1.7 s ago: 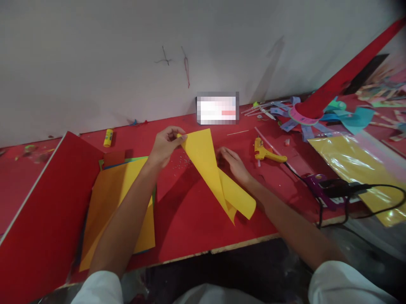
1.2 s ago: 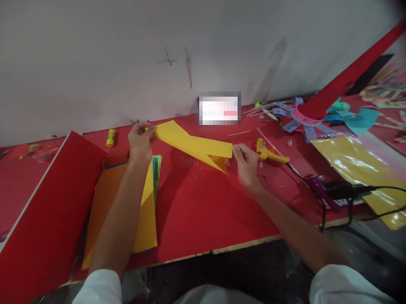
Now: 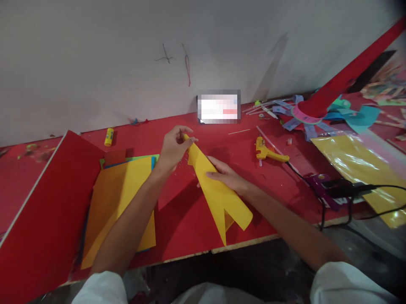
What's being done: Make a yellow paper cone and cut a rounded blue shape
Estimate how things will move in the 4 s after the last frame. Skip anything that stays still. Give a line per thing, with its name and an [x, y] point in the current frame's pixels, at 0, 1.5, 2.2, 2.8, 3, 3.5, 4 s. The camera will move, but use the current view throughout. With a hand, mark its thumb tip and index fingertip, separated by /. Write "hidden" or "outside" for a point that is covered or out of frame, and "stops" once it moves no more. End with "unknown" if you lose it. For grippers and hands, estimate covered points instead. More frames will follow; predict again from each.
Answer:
yellow paper sheet rolled into a cone: [217, 190] [227, 198] [237, 201] [231, 193] [225, 193] [227, 194] [215, 185]
left hand: [194, 138]/[191, 133] [199, 158]/[203, 136] [207, 151]/[209, 146] [210, 148]/[211, 148] [212, 146]/[212, 144] [220, 149]/[215, 142] [208, 140]/[201, 143]
right hand: [204, 174]/[197, 159] [215, 165]/[200, 166] [222, 163]/[214, 163] [225, 155]/[207, 164] [216, 161]/[207, 168] [214, 160]/[208, 168] [211, 165]/[202, 162]

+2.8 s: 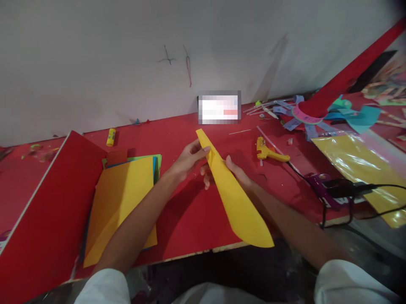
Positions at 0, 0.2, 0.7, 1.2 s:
yellow paper sheet rolled into a cone: [232, 193] [226, 193] [228, 193] [216, 184]
left hand: [211, 148]/[211, 148] [213, 146]/[212, 144] [221, 148]/[216, 142] [209, 140]/[202, 143]
right hand: [225, 155]/[208, 163] [217, 161]/[208, 168] [215, 160]/[209, 168] [212, 165]/[203, 162]

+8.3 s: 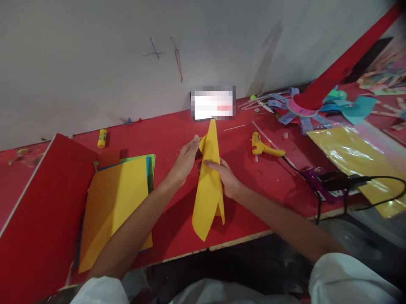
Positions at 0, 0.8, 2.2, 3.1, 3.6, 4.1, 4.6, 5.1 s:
yellow paper sheet rolled into a cone: [209, 182] [211, 192] [189, 178] [191, 195] [190, 196] [196, 201] [200, 204] [197, 208]
yellow hot glue gun: [261, 147] [261, 147] [261, 147] [257, 143] [239, 127] [221, 144] [218, 145] [228, 142]
left hand: [202, 135]/[208, 142] [202, 145]/[212, 148] [177, 131]/[185, 136] [189, 143]/[199, 143] [191, 144]/[197, 159] [200, 147]/[203, 159] [207, 151]/[208, 158] [210, 153]/[212, 162]
right hand: [203, 162]/[206, 160] [204, 161]/[198, 169] [208, 158]/[209, 167] [266, 150]/[263, 140] [232, 132]/[232, 131] [208, 152]/[213, 149] [206, 156]/[210, 153] [211, 151]/[217, 148]

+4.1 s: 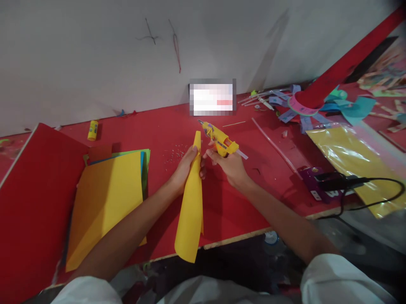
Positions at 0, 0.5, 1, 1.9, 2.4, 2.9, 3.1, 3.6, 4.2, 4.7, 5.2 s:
yellow paper sheet rolled into a cone: [192, 199] [196, 203] [192, 206] [197, 201] [185, 191] [185, 193] [186, 194] [187, 194] [186, 192] stops
yellow hot glue gun: [219, 140] [217, 142] [227, 139] [230, 136] [229, 139] [219, 149] [216, 153] [216, 155] [218, 152] [220, 149] [216, 152]
left hand: [198, 143]/[200, 156] [205, 148]/[205, 154] [208, 150]/[210, 159] [219, 166]/[213, 161] [203, 157]/[200, 155] [208, 159]/[202, 159] [207, 159]/[203, 159] [208, 160]/[203, 159] [207, 159]/[202, 158] [203, 157]/[197, 155] [205, 157]/[199, 156]
right hand: [206, 148]/[211, 145] [203, 152]/[208, 150] [209, 147]/[215, 144] [215, 141]/[220, 140] [225, 144]/[220, 149] unknown

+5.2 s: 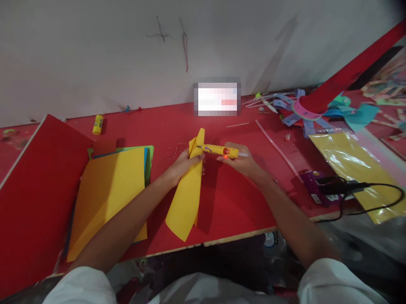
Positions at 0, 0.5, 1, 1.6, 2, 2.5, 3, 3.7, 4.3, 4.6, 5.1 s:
yellow paper sheet rolled into a cone: [188, 187] [188, 186] [188, 186] [188, 186] [188, 186] [188, 187] [188, 186] [188, 184] [189, 183] [191, 182] [195, 180]
yellow hot glue gun: [220, 150] [221, 151] [221, 149] [226, 147] [223, 151] [224, 147] [227, 147] [225, 146] [246, 138] [249, 140] [249, 140]
left hand: [208, 155]/[202, 154] [208, 155]/[201, 154] [208, 156]/[202, 154] [208, 155]/[201, 153] [208, 155]/[202, 154] [208, 156]/[201, 153] [208, 155]/[201, 154] [205, 153]/[198, 151] [202, 150]/[198, 153] [205, 151]/[204, 149] [205, 150]/[207, 143]
right hand: [215, 157]/[226, 157] [215, 157]/[227, 158] [216, 157]/[223, 157] [219, 153]/[221, 152] [217, 156]/[226, 158] [218, 154]/[228, 155] [220, 153]/[225, 153] [219, 153]/[223, 148] [247, 143]/[249, 135] [230, 139]/[233, 144] [195, 164]/[190, 157]

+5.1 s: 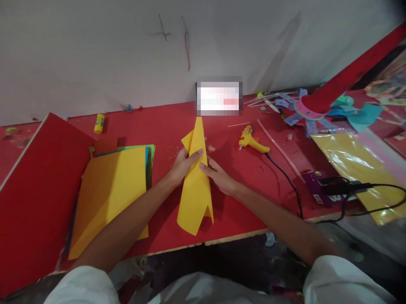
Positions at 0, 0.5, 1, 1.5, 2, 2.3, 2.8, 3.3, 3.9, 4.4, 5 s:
yellow paper sheet rolled into a cone: [196, 179] [207, 175] [209, 173] [208, 174] [208, 177] [209, 180] [209, 181] [214, 185] [215, 187] [217, 188] [212, 184]
left hand: [207, 149]/[208, 142] [206, 149]/[208, 146] [210, 158]/[204, 135] [205, 158]/[204, 136] [197, 144]/[195, 146] [199, 144]/[198, 142] [198, 143]/[202, 143] [206, 149]/[206, 147] [209, 151]/[209, 145] [211, 153]/[211, 144] [211, 152]/[207, 137]
right hand: [196, 163]/[191, 156] [203, 158]/[204, 151] [206, 157]/[208, 147] [206, 157]/[207, 147] [203, 162]/[201, 150] [203, 163]/[199, 148] [211, 150]/[209, 158] [213, 146]/[213, 149] [215, 145]/[218, 151] stops

